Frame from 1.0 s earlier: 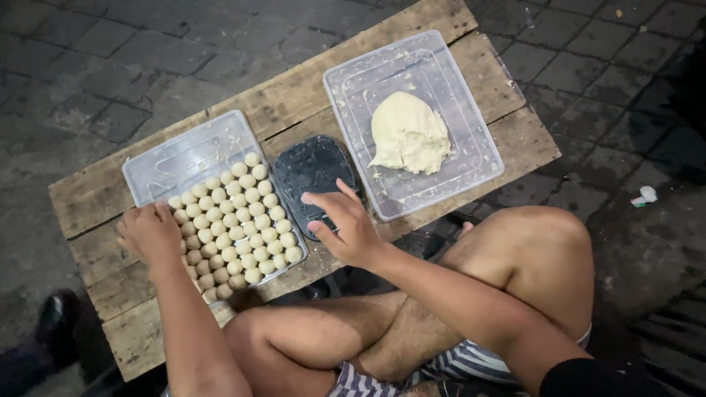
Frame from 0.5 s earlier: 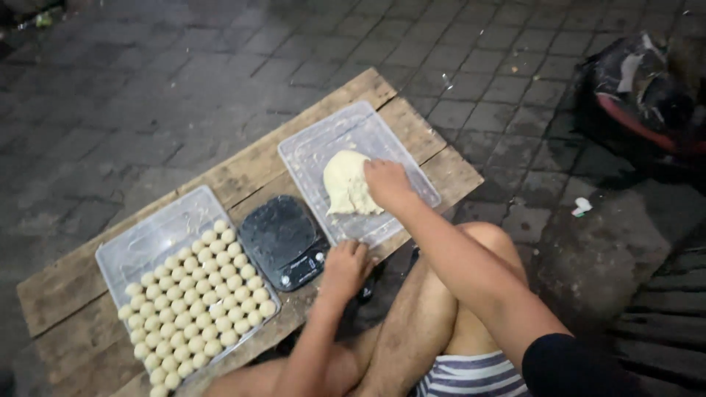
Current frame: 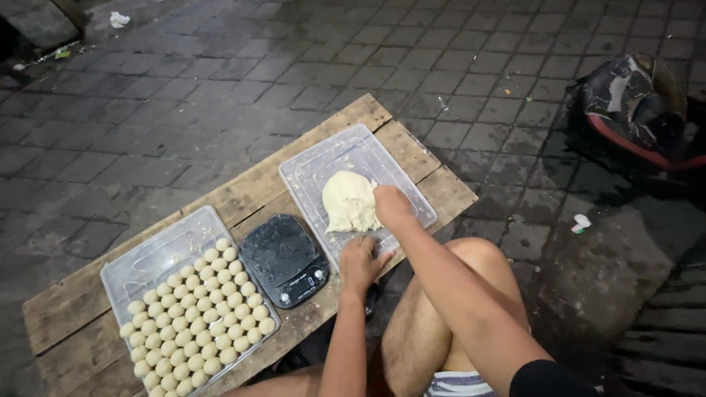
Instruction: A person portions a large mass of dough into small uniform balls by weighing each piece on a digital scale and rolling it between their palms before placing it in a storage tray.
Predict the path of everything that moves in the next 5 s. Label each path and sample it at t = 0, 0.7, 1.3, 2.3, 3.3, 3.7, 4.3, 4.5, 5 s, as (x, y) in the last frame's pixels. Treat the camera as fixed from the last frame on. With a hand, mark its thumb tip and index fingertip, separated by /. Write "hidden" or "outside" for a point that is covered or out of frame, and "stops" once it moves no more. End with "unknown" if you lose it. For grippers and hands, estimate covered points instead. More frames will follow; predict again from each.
small lump of dough: hidden (329, 212) (280, 249) (286, 250) stops
tiny pinch of dough: hidden hidden hidden hidden (371, 198) (287, 240) hidden hidden hidden
left hand: (393, 253)/(376, 244) (384, 249)/(365, 244) (376, 250)/(361, 247) (388, 253)/(372, 244) (387, 253)/(370, 246) (386, 251)/(369, 248) (387, 254)/(374, 249) (388, 255)/(376, 248) (387, 253)/(371, 246)
right hand: (382, 201)/(382, 202) (326, 213)/(323, 205) (278, 257)/(283, 255) (380, 207)/(387, 199) (371, 199)/(381, 203) (288, 243)/(283, 237) (284, 253)/(287, 249) (283, 237)/(276, 230) (382, 211)/(385, 199)

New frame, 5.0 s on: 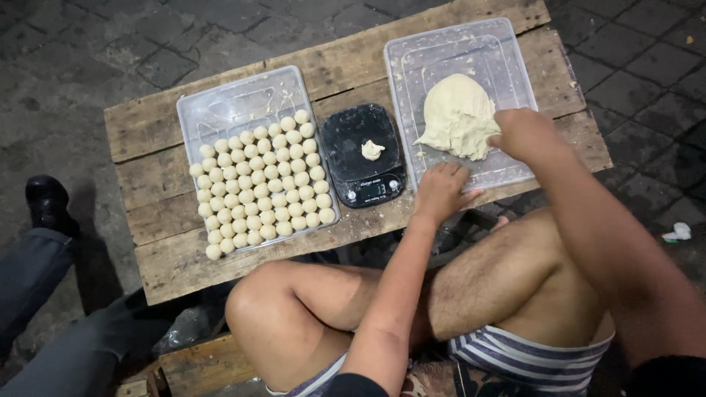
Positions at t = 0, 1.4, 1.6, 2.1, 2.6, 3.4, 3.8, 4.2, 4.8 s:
tiny pinch of dough: hidden (405, 130) (374, 142) hidden hidden hidden hidden hidden hidden
tiny pinch of dough: hidden hidden hidden hidden hidden (412, 135) (367, 141) hidden hidden
right hand: (493, 142)/(500, 129) (413, 132)/(407, 135) (375, 147)/(378, 147) (443, 123)/(449, 108) (493, 137)/(503, 133) (418, 135)/(412, 136) (371, 148)/(369, 142) (401, 122)/(398, 122) (491, 127)/(499, 127)

